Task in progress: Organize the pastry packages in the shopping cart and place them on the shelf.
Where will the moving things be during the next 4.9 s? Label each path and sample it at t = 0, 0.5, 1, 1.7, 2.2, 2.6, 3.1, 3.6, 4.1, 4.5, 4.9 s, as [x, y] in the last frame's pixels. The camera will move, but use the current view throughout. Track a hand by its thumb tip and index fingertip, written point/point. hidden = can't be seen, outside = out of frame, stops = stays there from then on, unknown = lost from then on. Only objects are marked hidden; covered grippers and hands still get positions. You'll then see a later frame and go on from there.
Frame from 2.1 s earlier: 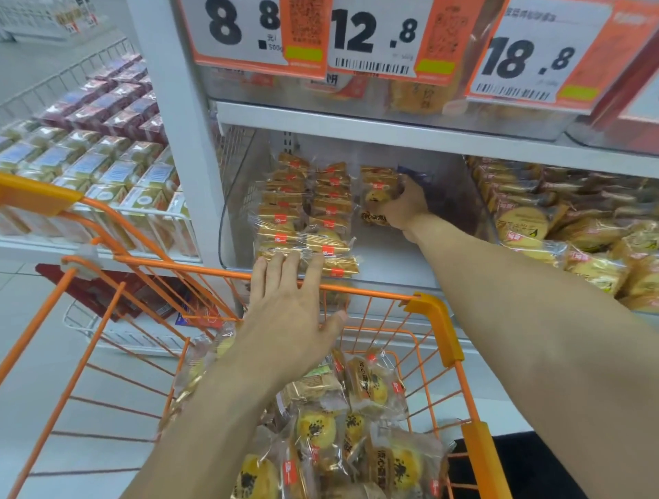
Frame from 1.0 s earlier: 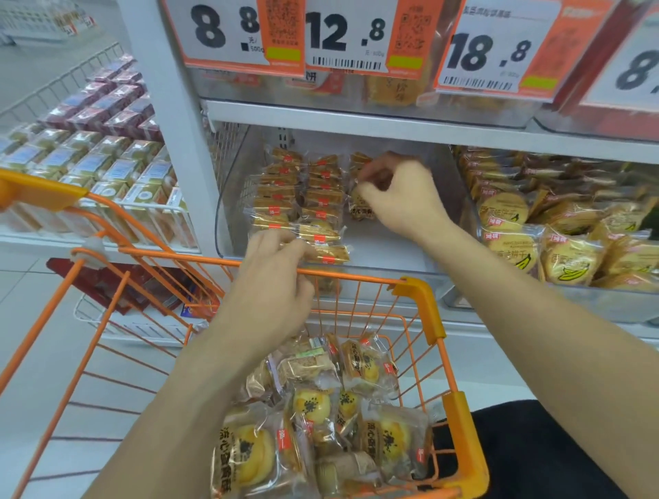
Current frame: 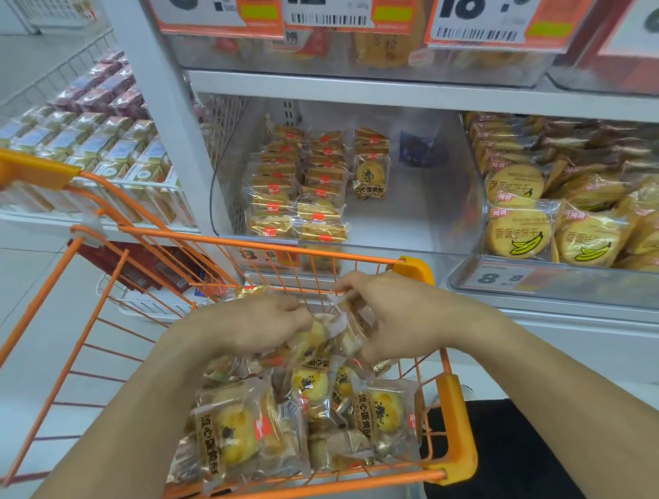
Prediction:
wrapped yellow egg-yolk pastry: [309, 335] [310, 279] [319, 248] [288, 239] [314, 246] [300, 224] [375, 169] [372, 172] stops
wrapped yellow egg-yolk pastry: [352, 321] [402, 237] [359, 249] [339, 241] [340, 280] [319, 258] [375, 210] [376, 192] [371, 194] [373, 200] [373, 200]
left hand: [313, 313]/[307, 329] [288, 263]/[309, 289] [314, 229]/[337, 231] [346, 261]/[314, 224] [336, 251]/[326, 248] [291, 203]/[303, 216] [334, 239]/[322, 203] [335, 272]/[315, 224] [336, 274]/[317, 225] [331, 274]/[320, 223] [295, 347]/[296, 350]
right hand: [355, 356]/[333, 287] [398, 209]/[374, 194] [367, 203]/[354, 238] [355, 234]/[355, 231] [336, 315]/[327, 249] [306, 288]/[320, 235] [355, 257]/[376, 178] [357, 217]/[384, 182] [358, 213]/[376, 190] [373, 190]/[399, 165] [319, 349]/[321, 333]

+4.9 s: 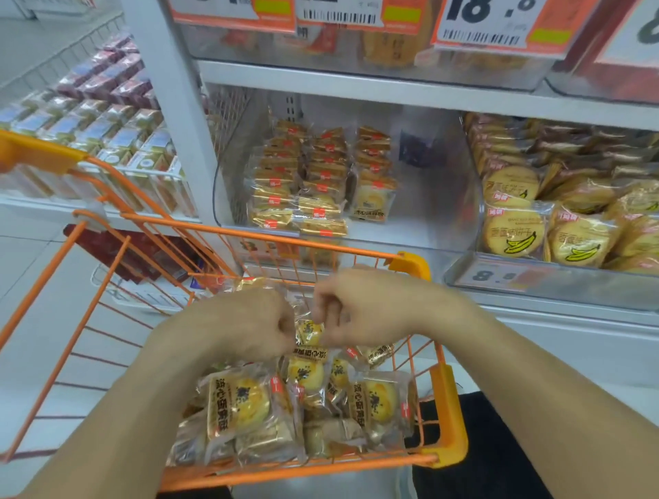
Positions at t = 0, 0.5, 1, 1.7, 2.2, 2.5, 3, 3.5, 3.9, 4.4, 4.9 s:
wrapped yellow egg-yolk pastry: [243, 403] [243, 403] [240, 416] [285, 344] [307, 322] [308, 316] [309, 257] [333, 217] [338, 203] [377, 177] [373, 198]
wrapped yellow egg-yolk pastry: [379, 402] [379, 402] [372, 376] [356, 299] [378, 275] [360, 308] [352, 264] [351, 262] [341, 238] [389, 195] [368, 222]
left hand: [293, 338]/[294, 341] [287, 391]/[284, 367] [284, 392]/[288, 364] [301, 302]/[298, 294] [311, 271]/[298, 283] [322, 264]/[312, 280] [312, 224]/[330, 258] [325, 202]/[332, 203] [297, 181]/[333, 199] [332, 242]/[320, 216] [331, 245]/[322, 226]
right hand: [318, 340]/[320, 325] [376, 394]/[352, 350] [370, 375]/[367, 350] [342, 274]/[340, 262] [380, 296]/[359, 261] [354, 315]/[347, 266] [330, 243]/[331, 228] [314, 266]/[325, 227] [313, 290]/[338, 194] [375, 226]/[402, 197] [367, 242]/[401, 203]

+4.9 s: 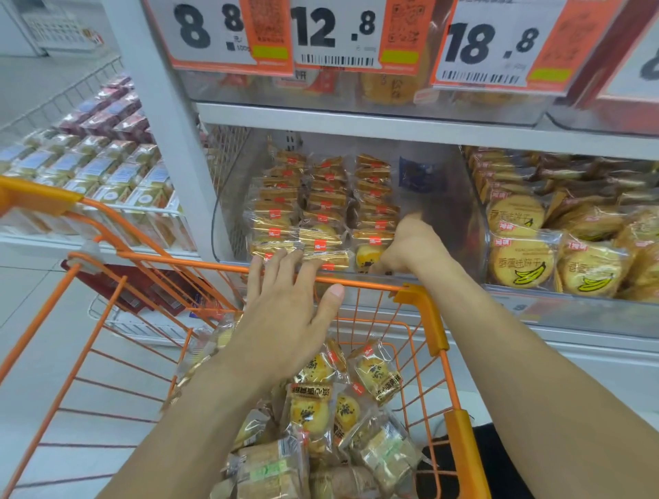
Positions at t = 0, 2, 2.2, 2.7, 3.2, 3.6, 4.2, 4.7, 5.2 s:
wrapped yellow egg-yolk pastry: [371, 253] [384, 257] stops
wrapped yellow egg-yolk pastry: [251, 427] [228, 434] [248, 415] [292, 320] [327, 269] [340, 257] [326, 260] [299, 262] [318, 257]
wrapped yellow egg-yolk pastry: [309, 413] [304, 396] [305, 369] [394, 289] [377, 233] [405, 218] [403, 217] [339, 263] [349, 290]
left hand: [334, 282]/[323, 258] [244, 395]/[244, 400] [263, 368]/[268, 376] [287, 267]/[290, 280] [303, 238]/[308, 242] [307, 236]/[310, 228] [326, 260]/[291, 233] [277, 232]/[324, 239] [363, 260]/[340, 251]
right hand: [370, 272]/[404, 230] [327, 389]/[329, 376] [307, 373]/[317, 346] [415, 300]/[397, 293] [375, 238]/[327, 246] [389, 236]/[351, 209] [396, 232]/[369, 225] [339, 253]/[375, 273] [353, 309]/[357, 229]

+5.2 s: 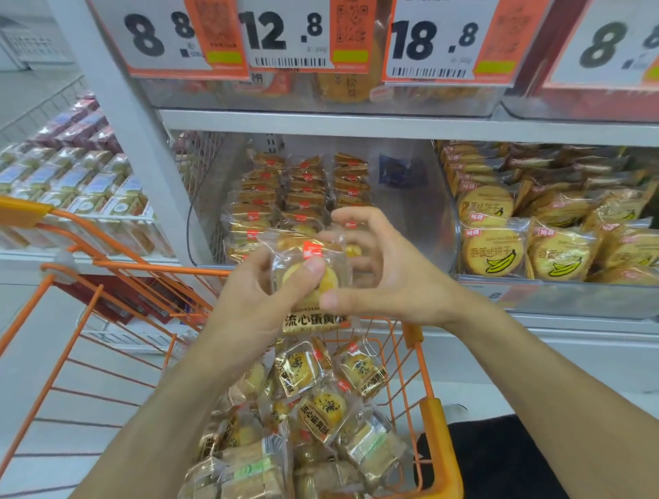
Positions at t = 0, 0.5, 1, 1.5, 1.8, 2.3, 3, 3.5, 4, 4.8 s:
wrapped yellow egg-yolk pastry: [288, 255] [368, 179] [352, 221] [350, 234] [349, 233] [354, 251] stops
wrapped yellow egg-yolk pastry: [312, 285] [381, 210] [361, 238] [379, 241] [378, 241] [361, 269] [384, 277] [397, 209] stops
left hand: [325, 255]/[311, 248] [324, 279]/[304, 224] [323, 292]/[309, 244] [328, 293]/[321, 245] [333, 301]/[333, 254] [330, 303]/[321, 253] [344, 267]/[339, 237] [376, 293]/[372, 256] [373, 266]/[362, 246] [372, 194]/[366, 170]
right hand: [321, 304]/[327, 226] [365, 247]/[390, 182] [354, 255]/[356, 237] [377, 263]/[376, 224] [381, 266]/[376, 221] [370, 273]/[366, 252] [362, 301]/[368, 276] [392, 214]/[399, 182] [398, 185]/[394, 172] [396, 179]/[393, 170]

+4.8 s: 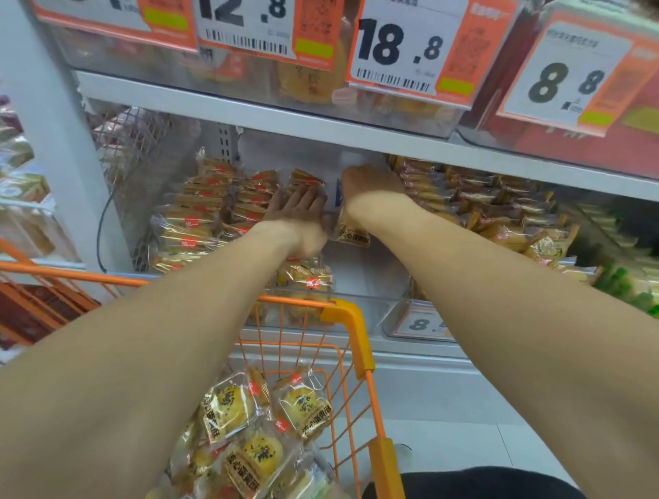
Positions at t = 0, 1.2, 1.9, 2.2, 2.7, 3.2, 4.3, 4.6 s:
wrapped yellow egg-yolk pastry: [352, 228] hidden [345, 207] stops
wrapped yellow egg-yolk pastry: hidden hidden hidden hidden [178, 395] [157, 393] [215, 320] [236, 366]
wrapped yellow egg-yolk pastry: [231, 406] [231, 406] [231, 406] [231, 406] [218, 417] [235, 418] [248, 263] [256, 304]
left hand: [328, 213]/[323, 189] [305, 220]/[305, 208] [189, 378]/[182, 338] [170, 399]/[167, 353] [200, 385]/[163, 366] [160, 416]/[156, 329] [186, 250]/[240, 278] [281, 330]/[283, 314]
right hand: [352, 199]/[350, 192] [321, 240]/[319, 239] [252, 428]/[217, 373] [234, 437]/[265, 413] [222, 436]/[236, 392] [223, 411]/[216, 363] [284, 241]/[263, 258] [264, 264]/[244, 263]

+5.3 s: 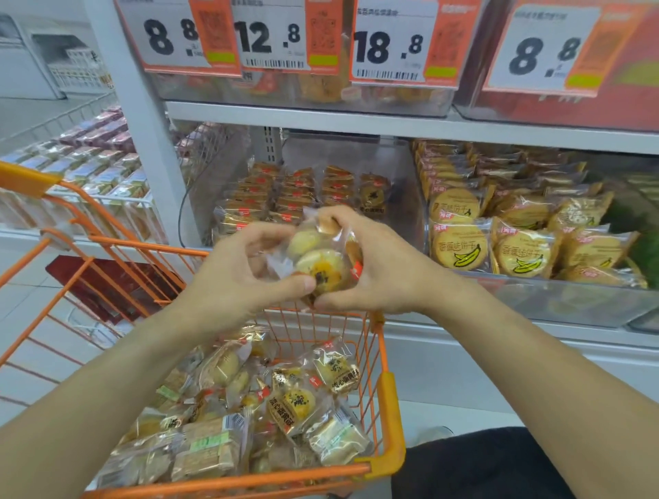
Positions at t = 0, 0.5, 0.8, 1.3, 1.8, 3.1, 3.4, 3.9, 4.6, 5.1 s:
wrapped yellow egg-yolk pastry: [307, 242] [357, 205] [369, 211] [366, 204] [356, 204] [374, 198] stops
wrapped yellow egg-yolk pastry: [327, 270] [367, 223] [373, 228] [374, 227] [367, 222] [374, 221] stops
wrapped yellow egg-yolk pastry: [292, 405] [292, 405] [292, 405] [292, 405] [292, 405] [292, 405] [292, 405] [298, 411] [246, 365] hidden
wrapped yellow egg-yolk pastry: [336, 367] [336, 367] [336, 367] [336, 367] [336, 367] [336, 367] [336, 367] [340, 374] [310, 334] [262, 307]
left hand: [314, 287]/[301, 229] [318, 208]/[319, 188] [354, 215]/[353, 190] [345, 213]/[341, 190] [345, 211]/[341, 190] [287, 288]/[278, 302] [307, 387]/[290, 371] [300, 399]/[284, 388] [257, 343]/[234, 359] unknown
right hand: [313, 304]/[307, 221] [376, 245]/[373, 183] [398, 242]/[384, 203] [378, 217]/[374, 196] [353, 241]/[360, 192] [315, 314]/[310, 320] [326, 357]/[307, 345] [333, 352]/[331, 351] [320, 311]/[304, 300] [274, 274]/[282, 290]

